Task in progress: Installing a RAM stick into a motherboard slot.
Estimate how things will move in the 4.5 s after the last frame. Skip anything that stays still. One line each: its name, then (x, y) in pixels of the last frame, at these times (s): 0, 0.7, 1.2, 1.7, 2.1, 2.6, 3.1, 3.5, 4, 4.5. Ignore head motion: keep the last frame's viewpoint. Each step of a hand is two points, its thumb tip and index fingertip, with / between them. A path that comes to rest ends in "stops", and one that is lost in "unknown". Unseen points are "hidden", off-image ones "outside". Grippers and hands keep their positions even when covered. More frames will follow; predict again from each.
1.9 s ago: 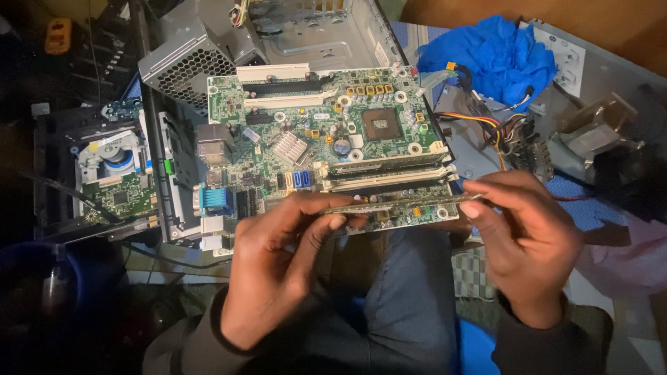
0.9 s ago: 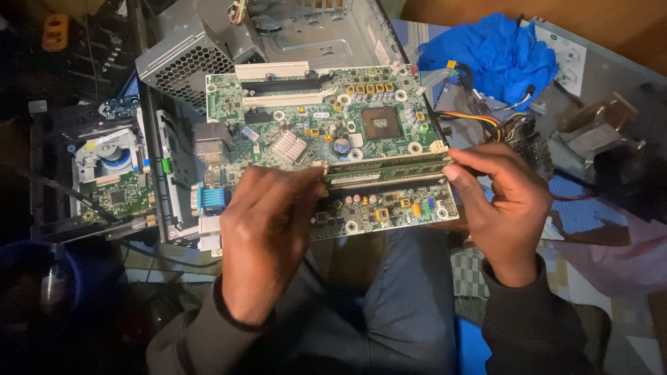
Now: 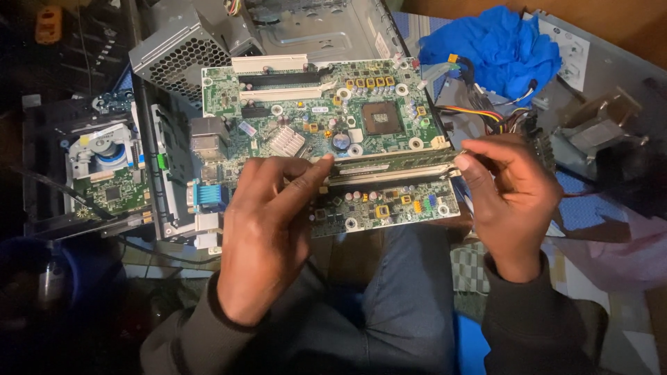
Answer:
left hand: (298, 213)/(329, 154) (318, 201)/(330, 155) (315, 202)/(333, 173) (317, 200)/(332, 172) (322, 191)/(329, 168) (321, 191)/(327, 172) (323, 190)/(321, 177) stops
right hand: (461, 160)/(470, 147) (467, 161)/(470, 154) (467, 162)/(468, 160) (468, 160)/(470, 156) (469, 158)/(470, 155) (466, 160)/(468, 152) (461, 164)/(463, 160) (460, 169)/(462, 164) stops

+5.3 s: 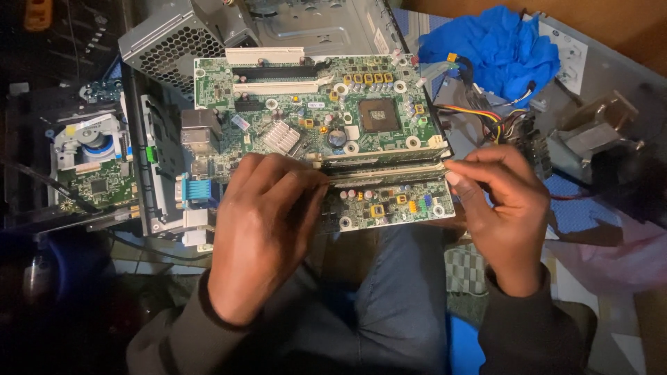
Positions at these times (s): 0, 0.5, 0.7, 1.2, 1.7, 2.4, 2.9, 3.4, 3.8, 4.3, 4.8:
left hand: (319, 193)/(321, 178) (336, 218)/(330, 171) (336, 245)/(331, 177) (319, 231)/(330, 173) (313, 229)/(328, 174) (316, 228)/(330, 173) (315, 232)/(309, 166) (314, 236)/(310, 179) (311, 235)/(312, 178) (313, 231)/(307, 177) (312, 231)/(309, 182)
right hand: (452, 176)/(453, 161) (446, 189)/(467, 154) (452, 190)/(462, 162) (405, 235)/(448, 160) (398, 234)/(443, 165) (404, 233)/(461, 159) (407, 227)/(459, 166) (411, 224)/(453, 177) (414, 222)/(448, 180) (420, 216)/(446, 174) (420, 219)/(449, 172)

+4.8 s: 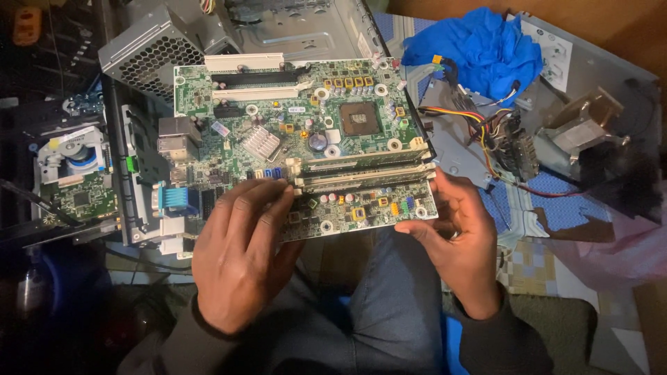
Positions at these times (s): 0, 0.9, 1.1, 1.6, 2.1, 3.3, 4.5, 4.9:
dark blue toothbrush: hidden hidden hidden hidden hidden (564, 163) (485, 180) (417, 199)
left hand: (296, 236)/(289, 187) (295, 238)/(290, 181) (291, 232)/(306, 177) (290, 228)/(308, 177) (288, 228)/(306, 177) (290, 232)/(307, 179) (287, 223)/(309, 178) (286, 226)/(308, 177)
right hand: (406, 222)/(433, 174) (403, 222)/(440, 164) (404, 223)/(434, 164) (403, 224)/(434, 166) (443, 205)/(470, 157) (553, 207)/(569, 182) (502, 199)/(507, 178) (450, 208)/(448, 185)

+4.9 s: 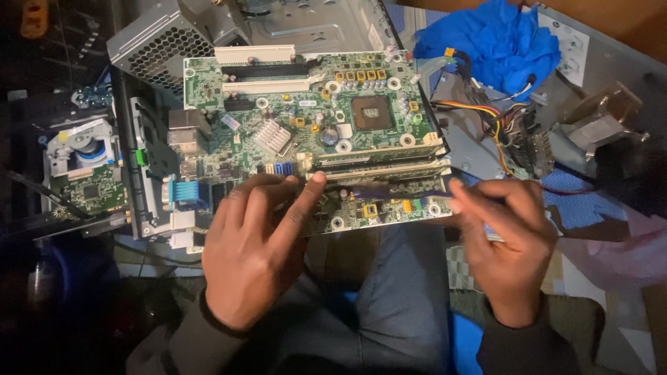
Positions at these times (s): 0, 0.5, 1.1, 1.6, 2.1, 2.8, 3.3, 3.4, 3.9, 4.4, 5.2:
dark blue toothbrush: (427, 194) (453, 187) (501, 179) (464, 187) (499, 162) (438, 169) (428, 180) (452, 168) (424, 198) (411, 194) (404, 201)
right hand: (461, 203)/(460, 180) (483, 193)/(488, 185) (529, 187)/(529, 187) (497, 190)/(501, 191) (527, 177)/(531, 174) (484, 168)/(479, 165) (482, 182)/(475, 176) (488, 184)/(485, 178) (460, 200)/(461, 196) (451, 195)/(449, 192) (443, 209)/(437, 204)

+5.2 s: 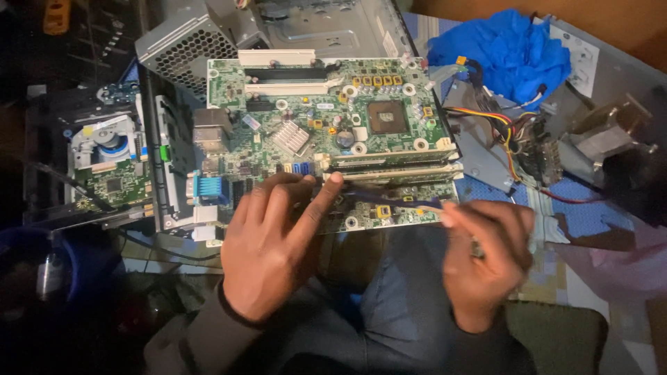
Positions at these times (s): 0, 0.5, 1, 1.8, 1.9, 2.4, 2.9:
dark blue toothbrush: (417, 204) (466, 208) (476, 187) (413, 169) (416, 169) (468, 210) (553, 199)
right hand: (456, 213)/(451, 208) (495, 219)/(494, 217) (505, 199)/(507, 193) (458, 175)/(450, 165) (462, 175)/(453, 162) (506, 214)/(508, 206) (571, 223)/(573, 217)

